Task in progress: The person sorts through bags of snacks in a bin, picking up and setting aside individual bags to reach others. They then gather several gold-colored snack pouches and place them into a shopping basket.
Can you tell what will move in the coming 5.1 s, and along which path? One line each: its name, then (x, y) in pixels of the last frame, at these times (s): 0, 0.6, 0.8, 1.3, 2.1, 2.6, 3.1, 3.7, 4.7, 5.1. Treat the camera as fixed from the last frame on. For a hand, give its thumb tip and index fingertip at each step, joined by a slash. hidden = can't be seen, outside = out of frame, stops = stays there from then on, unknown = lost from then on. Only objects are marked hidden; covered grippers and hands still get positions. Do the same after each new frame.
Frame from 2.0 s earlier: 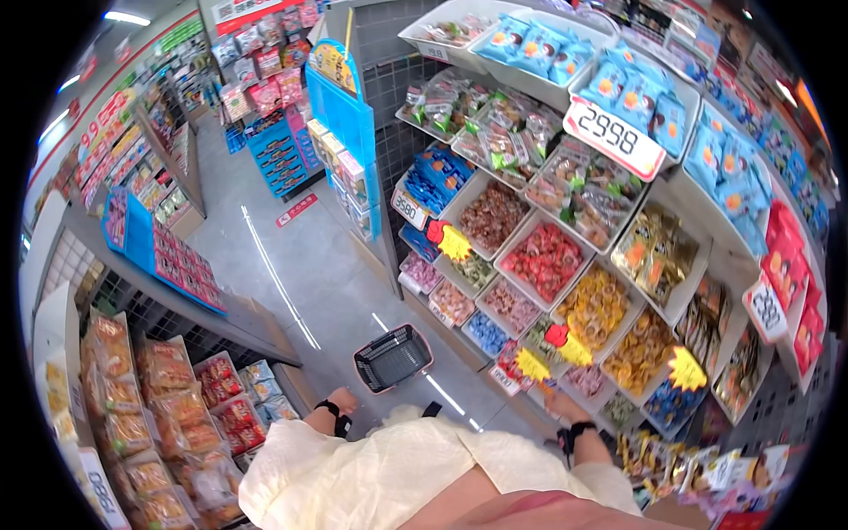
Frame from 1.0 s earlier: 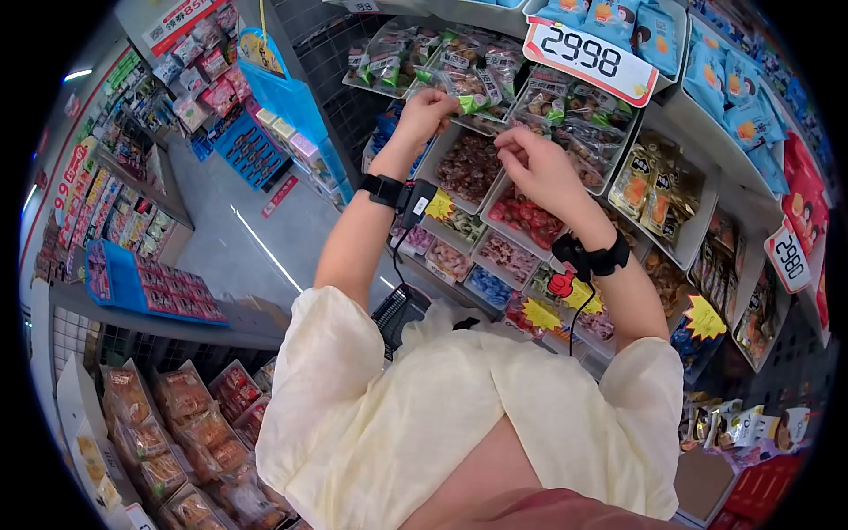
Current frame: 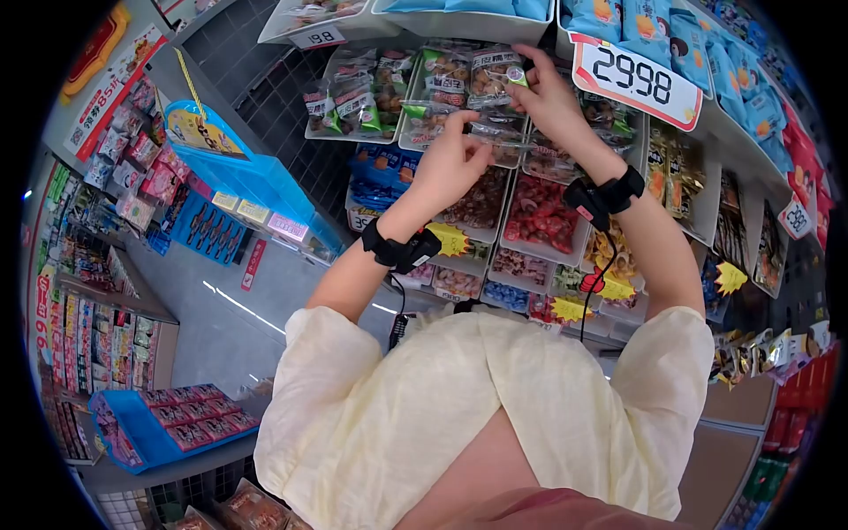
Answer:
clear snack bag with green corners: (496, 77) (497, 86) (493, 97) (499, 109) stops
clear and green bag of dates: hidden hidden hidden hidden (624, 134) (604, 145) (608, 137) (608, 137) (611, 131) (615, 130)
left hand: (490, 148)/(474, 118) (474, 122)/(497, 92) (468, 132)/(493, 100) (537, 180)/(571, 153) (575, 161)/(588, 117) (585, 169)/(595, 123) (584, 176)/(599, 141) (581, 178)/(598, 144) (570, 166)/(583, 135) (563, 155)/(576, 138)
right hand: (503, 93)/(512, 59) (539, 167)/(538, 130) (567, 174)/(566, 159) (575, 152)/(580, 142) (639, 140)/(637, 133) (591, 158)/(599, 120) (620, 98)/(624, 82) (611, 112)/(620, 112) (610, 126)/(623, 118) (576, 106)/(596, 129)

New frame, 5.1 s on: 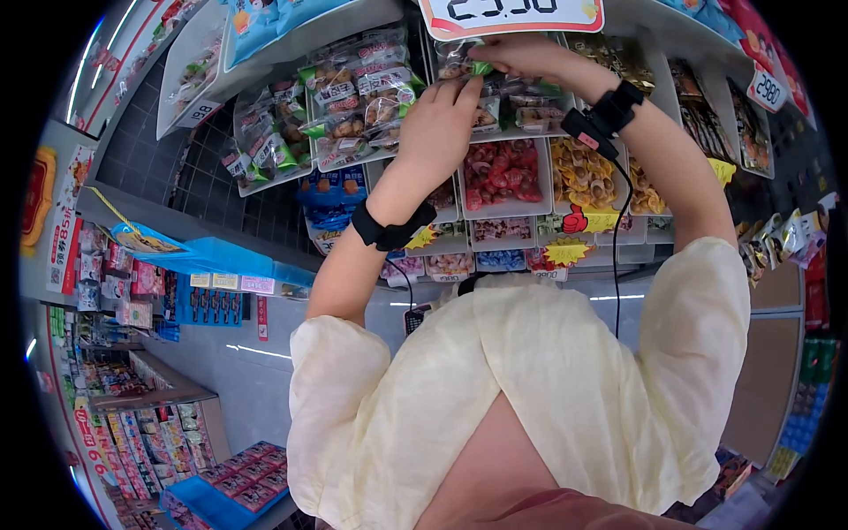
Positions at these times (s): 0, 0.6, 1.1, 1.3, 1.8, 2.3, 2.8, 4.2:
clear and green bag of dates: (461, 60) (471, 87) (476, 99) (466, 71) (465, 89) (470, 97) (489, 85) (471, 78)
clear and green bag of dates: (518, 59) (523, 55) (515, 58) (516, 50) (501, 48) (506, 53) (524, 64) (536, 66)
left hand: (470, 109)/(476, 86) (442, 36)/(445, 27) (480, 107)/(484, 93) (439, 75)/(432, 70) (469, 121)/(480, 107) (461, 94)/(438, 66) (492, 83)/(482, 47) (263, 88)/(267, 75)
right hand: (468, 51)/(501, 65) (547, 47)/(562, 64) (535, 54)/(548, 70) (519, 30)/(532, 48) (511, 31)/(514, 16) (500, 36)/(503, 36) (521, 60)/(523, 53) (512, 134)/(508, 125)

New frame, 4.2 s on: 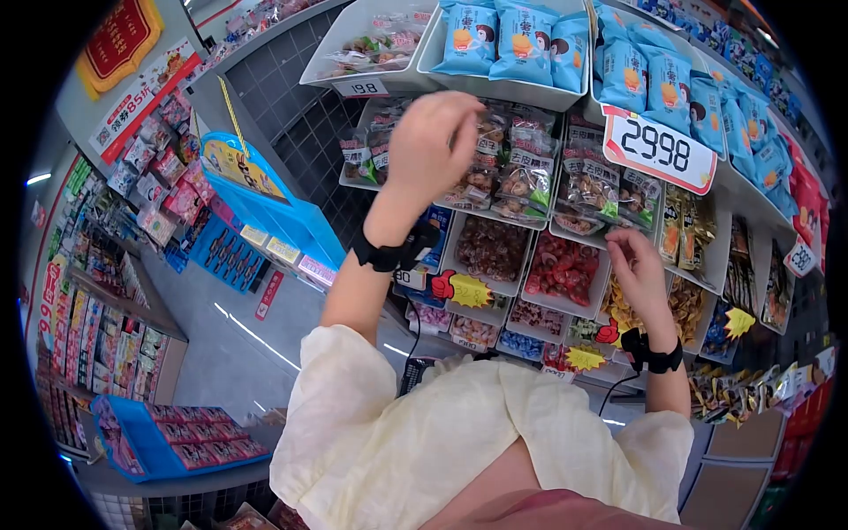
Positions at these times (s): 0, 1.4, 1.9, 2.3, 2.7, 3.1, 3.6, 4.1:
gold snack pouch: hidden (700, 247) (700, 247) (700, 247) (734, 239) (712, 254) stops
left hand: (470, 115)/(479, 106) (699, 280)/(689, 251) (698, 284)/(684, 260) (697, 284)/(684, 260) (698, 282)/(683, 254) (701, 292)/(704, 255) (691, 299)/(695, 266) (689, 297)/(696, 265)
right hand: (615, 248)/(614, 240) (713, 235)/(713, 217) (708, 235)/(706, 213) (720, 207)/(719, 199) (749, 229)/(749, 219) (718, 240)/(715, 218) (682, 185)/(674, 177) (693, 184)/(705, 164)

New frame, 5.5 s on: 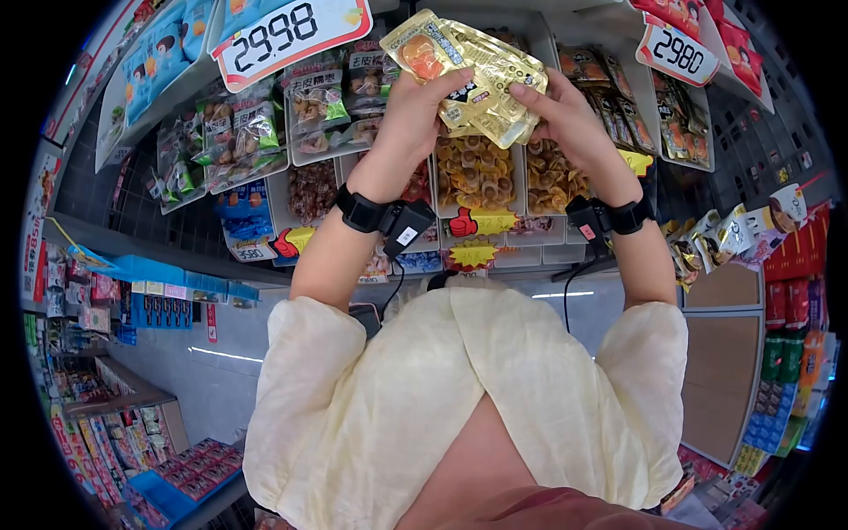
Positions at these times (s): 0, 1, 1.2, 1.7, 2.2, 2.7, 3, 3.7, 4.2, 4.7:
bunch of gold snack pouches: (466, 79) (472, 64) (462, 75) (436, 90) (427, 94) (412, 97) (411, 100) (424, 105) (431, 108) (414, 114)
gold snack pouch: hidden hidden hidden hidden (465, 88) (492, 79) (476, 79) hidden hidden hidden
gold snack pouch: hidden hidden hidden hidden hidden hidden hidden (488, 122) (482, 122) (487, 85)
left hand: (468, 71)/(459, 54) (469, 67)/(454, 48) (468, 79)/(495, 66) (455, 95)/(460, 77) (450, 109)/(449, 83) (437, 94)/(438, 81) (434, 100)/(432, 81) (439, 124)/(457, 101) (460, 134)/(459, 105) (409, 112)/(449, 103)
right hand: (517, 83)/(516, 76) (506, 113)/(518, 83) (494, 123)/(492, 97) (473, 135)/(495, 78) (484, 124)/(493, 90) (495, 93)/(495, 72) (463, 73)/(481, 50) (513, 101)/(509, 91) (491, 122)/(486, 112) (488, 80)/(499, 57)

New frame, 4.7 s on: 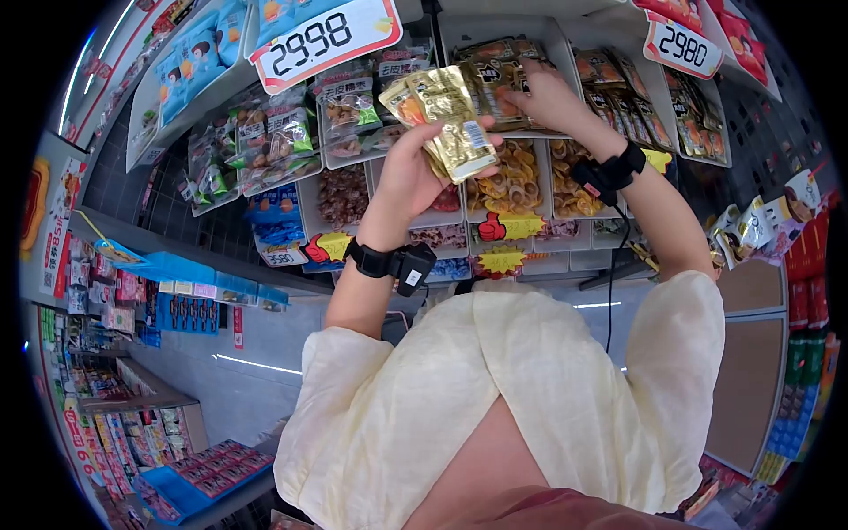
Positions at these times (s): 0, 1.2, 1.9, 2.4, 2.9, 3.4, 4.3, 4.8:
bunch of gold snack pouches: (443, 117) (473, 124) (484, 106) (488, 93) (492, 92) (492, 92) hidden hidden
gold snack pouch: (509, 90) hidden (527, 104) (527, 104) hidden hidden hidden hidden
stack of gold snack pouches: hidden hidden hidden (498, 51) (490, 50) (487, 43) (517, 85) (489, 86)
left hand: (438, 112)/(474, 105) (477, 132)/(489, 123) (472, 115)/(487, 101) (515, 145)/(513, 104) (534, 165)/(533, 118) (536, 161)/(532, 118) (514, 93)/(497, 77) (522, 88)/(517, 76)
right hand: (509, 85)/(518, 63) (515, 97)/(507, 51) (532, 98)/(541, 73) (524, 82)/(518, 77) (497, 41)/(517, 39) (497, 46)/(509, 30) (547, 90)/(552, 70) (532, 85)/(528, 82)

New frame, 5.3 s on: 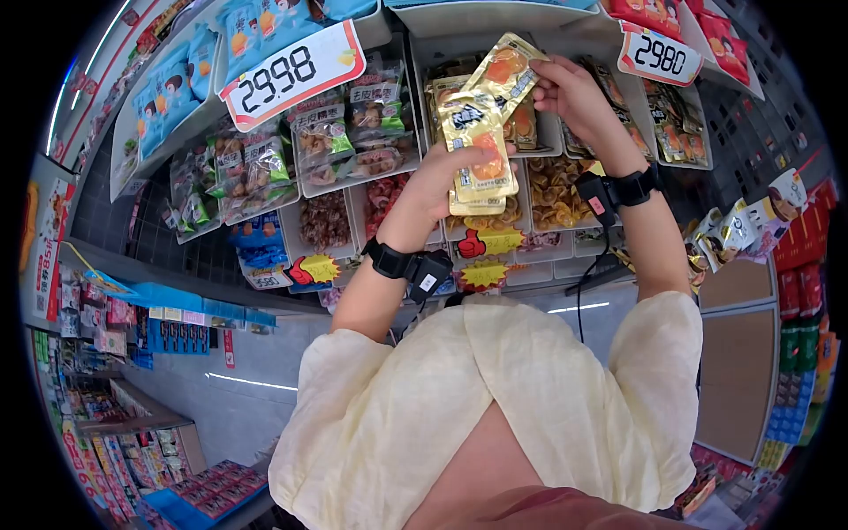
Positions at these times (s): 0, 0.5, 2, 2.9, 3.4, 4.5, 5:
stack of gold snack pouches: (477, 152) (423, 123) (429, 103) (458, 106) (458, 106) (458, 106) (472, 106)
gold snack pouch: (504, 76) (524, 121) (524, 121) (524, 121) (524, 121) (524, 121) hidden
left hand: (491, 151)/(499, 131) (435, 113)/(441, 98) (431, 105)/(417, 94) (501, 171)/(501, 130) (494, 175)/(499, 132) (511, 146)/(485, 106) (479, 109)/(481, 101)
right hand: (534, 62)/(531, 71) (513, 131)/(516, 158) (494, 107)/(508, 103) (483, 65)/(474, 52) (486, 75)/(481, 65) (500, 69)/(480, 50) (493, 110)/(500, 90)

